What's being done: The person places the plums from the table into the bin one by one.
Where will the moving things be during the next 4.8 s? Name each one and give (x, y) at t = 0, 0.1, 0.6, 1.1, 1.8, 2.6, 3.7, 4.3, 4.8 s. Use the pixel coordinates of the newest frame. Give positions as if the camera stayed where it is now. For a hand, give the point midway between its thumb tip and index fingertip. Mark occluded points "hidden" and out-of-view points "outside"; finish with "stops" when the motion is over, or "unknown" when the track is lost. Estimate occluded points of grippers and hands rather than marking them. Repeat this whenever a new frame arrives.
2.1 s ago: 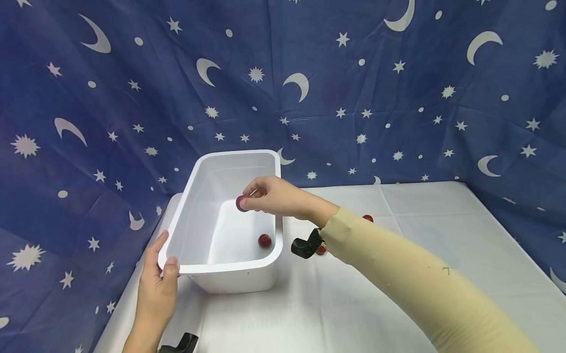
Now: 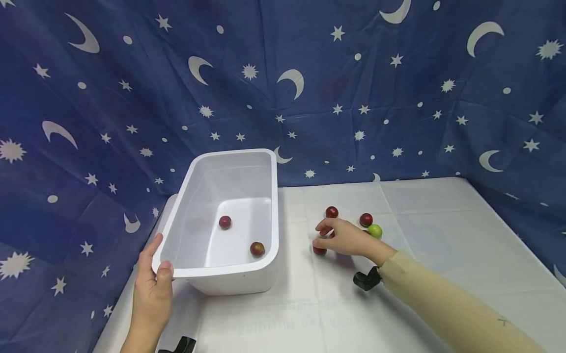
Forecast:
red and yellow plum: (319, 248) (319, 248) (320, 245) (320, 243) (314, 214) (284, 198) (237, 195) (238, 203) (235, 262)
right hand: (314, 237) (314, 239) (316, 244) (316, 245) (310, 215) (281, 198) (234, 195) (235, 204) (249, 192)

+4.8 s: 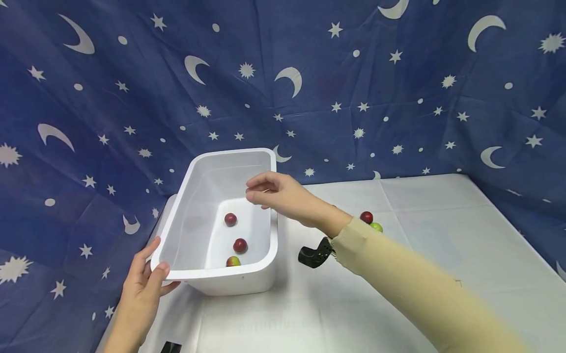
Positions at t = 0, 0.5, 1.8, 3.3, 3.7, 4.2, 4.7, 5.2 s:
green plum: (377, 228) (377, 228) (374, 230) (382, 224) (385, 206) (358, 189) (322, 184) (289, 183)
right hand: (247, 192) (323, 188) (373, 223) (379, 220) (384, 203) (356, 186) (320, 181) (288, 180)

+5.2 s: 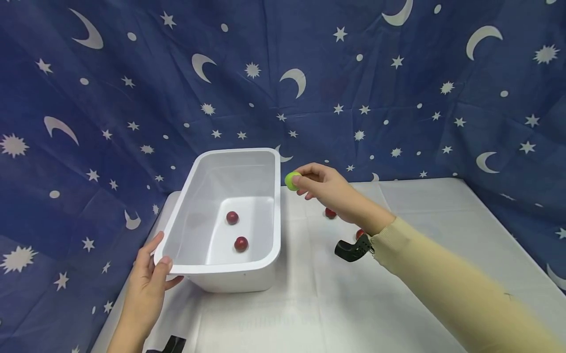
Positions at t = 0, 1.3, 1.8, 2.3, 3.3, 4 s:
green plum: (293, 181) (238, 198) (238, 201) (266, 254) stops
right hand: (292, 179) (235, 198) (236, 202) (254, 188) (334, 209) (330, 210)

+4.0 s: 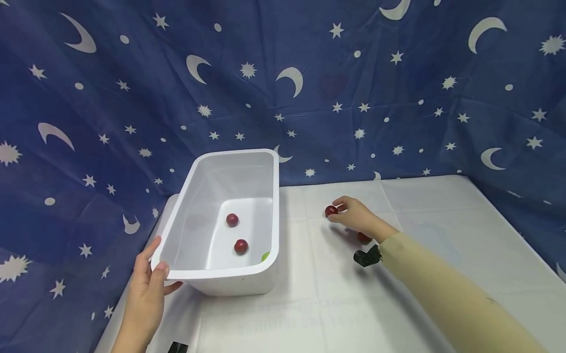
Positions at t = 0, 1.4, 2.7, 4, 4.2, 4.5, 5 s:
dark red plum: (331, 212) (328, 201) (301, 199) (283, 191) (274, 187) (250, 191) (239, 205)
right hand: (331, 210) (325, 201) (299, 199) (281, 190) (271, 187) (249, 191) (239, 204)

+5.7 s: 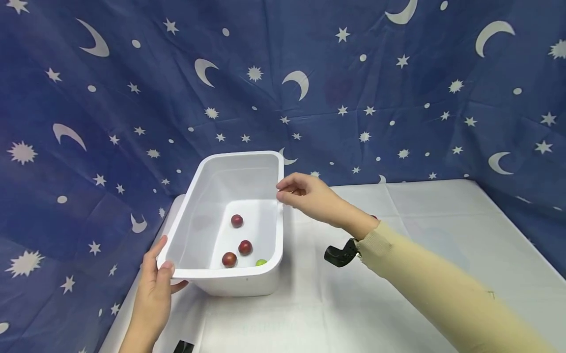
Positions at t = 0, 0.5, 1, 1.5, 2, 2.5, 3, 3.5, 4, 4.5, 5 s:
dark red plum: (372, 221) (372, 221) (372, 221) (372, 221) (369, 223) (368, 222) (367, 224) (364, 226) (365, 217) (352, 201) (319, 195)
right hand: (276, 194) (317, 191) (348, 199) (365, 210) (368, 217) (366, 218) (367, 222) (365, 224) (365, 214) (353, 200) (320, 194)

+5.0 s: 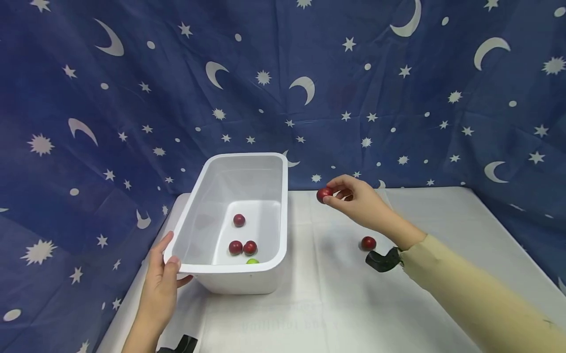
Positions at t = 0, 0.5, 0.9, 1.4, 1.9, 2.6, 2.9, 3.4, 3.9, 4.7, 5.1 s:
dark red plum: (324, 195) (292, 199) (275, 206) (266, 209) (271, 253) stops
right hand: (324, 195) (292, 200) (275, 206) (265, 208) (271, 203) (321, 204) (340, 211) (362, 223) (367, 234) (365, 242) (366, 241)

